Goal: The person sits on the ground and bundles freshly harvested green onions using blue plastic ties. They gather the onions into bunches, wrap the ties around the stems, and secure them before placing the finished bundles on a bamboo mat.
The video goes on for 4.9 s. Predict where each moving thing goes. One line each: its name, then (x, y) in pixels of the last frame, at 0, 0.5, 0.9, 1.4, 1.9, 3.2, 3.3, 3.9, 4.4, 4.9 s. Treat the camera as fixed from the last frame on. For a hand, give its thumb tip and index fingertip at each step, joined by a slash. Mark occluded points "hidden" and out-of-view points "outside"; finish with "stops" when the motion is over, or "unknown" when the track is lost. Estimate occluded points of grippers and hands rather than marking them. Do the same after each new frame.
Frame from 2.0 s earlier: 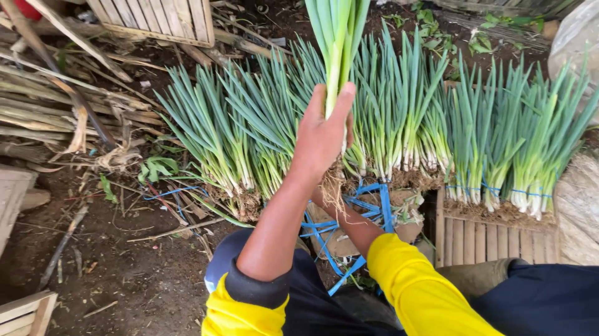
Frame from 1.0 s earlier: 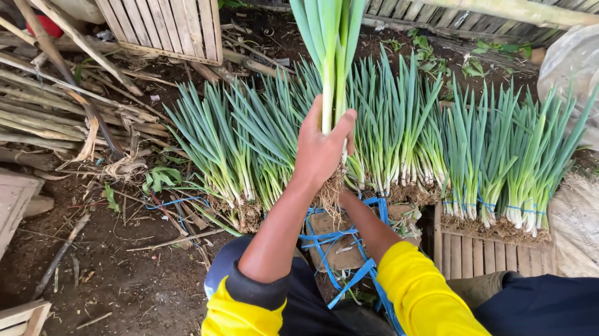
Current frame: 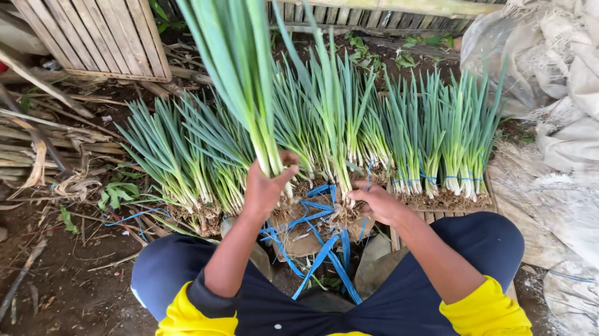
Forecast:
bunch of green onions: (251, 103) (288, 125) (303, 133) (340, 142) (327, 136) (335, 145) (330, 145) (287, 136) (293, 145) (293, 143)
blue plastic tie: (369, 177) (350, 196) (355, 188) (347, 188) (352, 178) (376, 156) (374, 157) (353, 185) (349, 193) (355, 195)
left hand: (296, 168)/(291, 156) (320, 181)/(307, 177) (324, 193)/(318, 189) (336, 200)/(326, 193) (331, 201)/(326, 194) (337, 216)/(328, 205) (337, 219)/(326, 210) (323, 191)/(318, 186) (316, 190)/(306, 184) (311, 196)/(300, 187)
right hand: (350, 194)/(345, 188) (342, 214)/(335, 206) (341, 195)/(331, 193) (329, 206)/(330, 187) (339, 190)/(331, 187) (363, 154)/(369, 161) (361, 154)/(365, 160) (341, 188)/(341, 187) (336, 199)/(332, 201) (337, 197)/(331, 198)

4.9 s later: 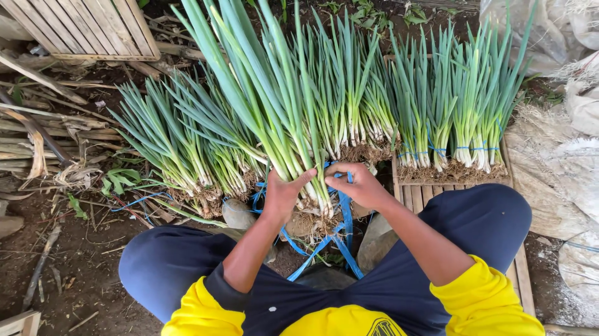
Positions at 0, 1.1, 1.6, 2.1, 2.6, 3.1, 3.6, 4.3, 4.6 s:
bunch of green onions: (279, 121) (221, 127) (247, 120) (273, 124) (219, 113) (254, 117) (204, 109) (228, 119) (184, 114)
blue plastic tie: (346, 175) (370, 168) (332, 186) (325, 188) (334, 190) (315, 215) (328, 260) (321, 226) (335, 252)
left hand: (301, 177)/(292, 168) (284, 152)/(250, 166) (282, 161)/(256, 162) (307, 169)/(291, 149) (265, 148)/(230, 152) (293, 161)/(265, 150) (257, 140)/(223, 137) (280, 156)/(246, 144) (248, 126)/(206, 141)
right hand: (327, 178)/(321, 179) (336, 166)/(339, 167) (317, 192)/(315, 197) (319, 203)/(309, 206) (322, 204)/(320, 195) (301, 205)/(302, 204) (302, 237)/(301, 243) (303, 197)/(314, 207) (299, 225)/(315, 236)

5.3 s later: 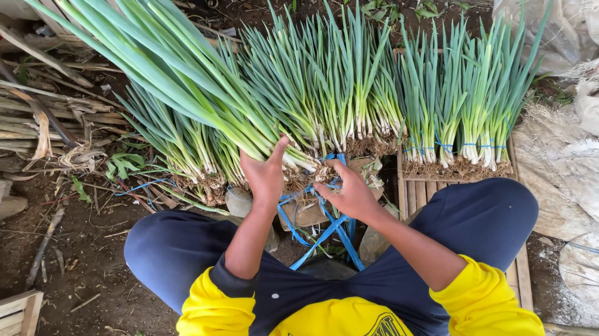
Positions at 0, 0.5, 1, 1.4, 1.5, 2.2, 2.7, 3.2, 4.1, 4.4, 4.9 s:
bunch of green onions: (223, 107) (206, 117) (207, 114) (218, 117) (218, 115) (199, 119) (199, 111) (215, 109) (278, 110) (296, 108) (313, 115)
blue plastic tie: (331, 185) (334, 186) (342, 176) (335, 188) (335, 187) (375, 150) (337, 170) (372, 146) (357, 152) (372, 151) (337, 164)
left hand: (284, 138)/(239, 132) (277, 147)/(256, 139) (279, 146)/(261, 133) (280, 150)/(262, 135) (276, 152)/(261, 140) (273, 142)/(251, 129) (281, 149)/(247, 151) (286, 158)/(255, 152) (305, 157)/(298, 147) (294, 152)/(300, 155) (319, 158)/(313, 157)
right hand: (313, 184)/(325, 161) (326, 182)/(326, 151) (324, 187)/(331, 165) (323, 191)/(334, 159) (319, 191)/(331, 160) (349, 153)/(336, 152) (333, 174)/(326, 175) (349, 148)/(336, 145) (333, 172)/(329, 167) (336, 161)/(333, 156) (323, 176)/(324, 162)

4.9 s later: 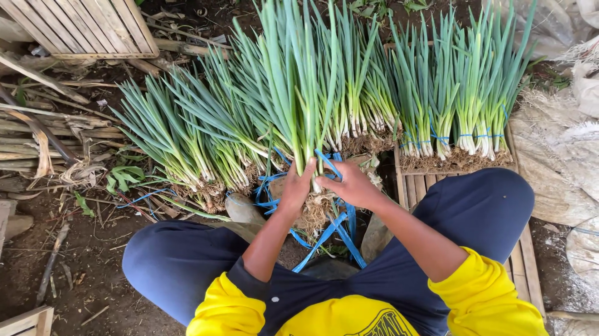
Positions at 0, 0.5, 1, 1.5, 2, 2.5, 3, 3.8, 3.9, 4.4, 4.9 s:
bunch of green onions: (301, 117) (297, 121) (305, 123) (341, 120) (348, 126) (316, 118) (310, 117) (339, 115) (337, 114) (320, 108) (301, 104)
blue plastic tie: (328, 164) (331, 171) (351, 149) (359, 149) (363, 145) (339, 146) (325, 161) (305, 155) (305, 156) (319, 159) (313, 159)
left hand: (310, 160)/(306, 159) (325, 168)/(313, 160) (326, 176)/(324, 168) (340, 196)/(337, 188) (338, 199)/(333, 202) (327, 180)/(325, 189) (323, 165)/(320, 180) (334, 175)/(321, 170) (332, 175)/(324, 176) (321, 168)/(316, 168) (310, 165)/(306, 158)
right hand: (315, 177)/(317, 162) (317, 189)/(317, 167) (325, 168)/(323, 154) (318, 162)/(328, 159) (324, 161)/(334, 160) (337, 158)/(335, 154) (328, 167)/(322, 165) (321, 166)/(324, 163) (322, 167)/(327, 161) (323, 170)/(325, 164) (330, 164)/(327, 161)

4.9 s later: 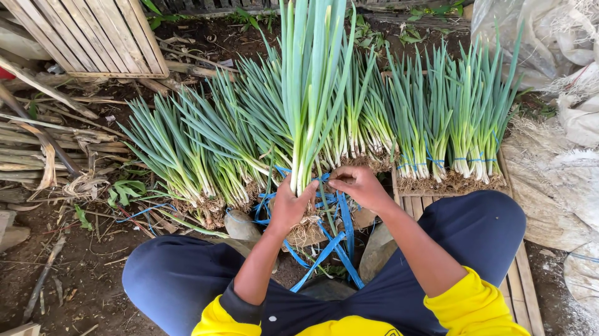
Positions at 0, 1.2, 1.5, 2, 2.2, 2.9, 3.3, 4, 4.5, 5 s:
bunch of green onions: (306, 126) (351, 139) (340, 140) (342, 142) (327, 137) (317, 142) (318, 146) (319, 161) stops
blue plastic tie: (316, 178) (305, 188) (295, 183) (298, 192) (300, 187) (303, 182) (308, 186) (325, 200) (322, 199) (322, 195)
left hand: (314, 184)/(310, 178) (338, 201)/(333, 194) (336, 200)/(326, 182) (336, 197)/(330, 210) (328, 190)/(324, 209) (322, 183)/(317, 203) (319, 185)/(319, 204) (308, 187)/(323, 205) (311, 198)/(320, 211) (314, 195)/(314, 194)
right hand: (333, 183)/(329, 181) (324, 187)/(319, 180) (323, 185)/(320, 183) (327, 187)/(325, 187) (329, 188)/(325, 188) (332, 194)/(331, 194) (332, 193)/(325, 192) (321, 195)/(317, 192) (318, 196)/(314, 193) (324, 193)/(320, 189)

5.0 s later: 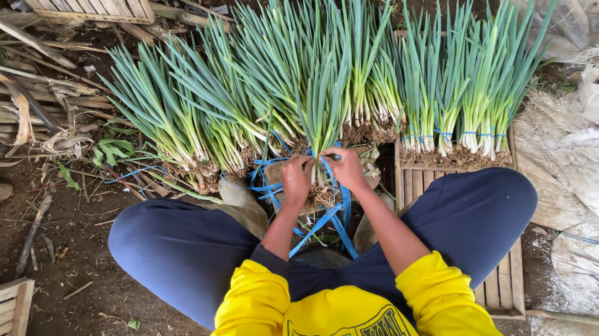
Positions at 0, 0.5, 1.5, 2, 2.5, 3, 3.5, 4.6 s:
blue plastic tie: (321, 161) (320, 159) (319, 158) (315, 161) (304, 170) (310, 168) (318, 164) (313, 162)

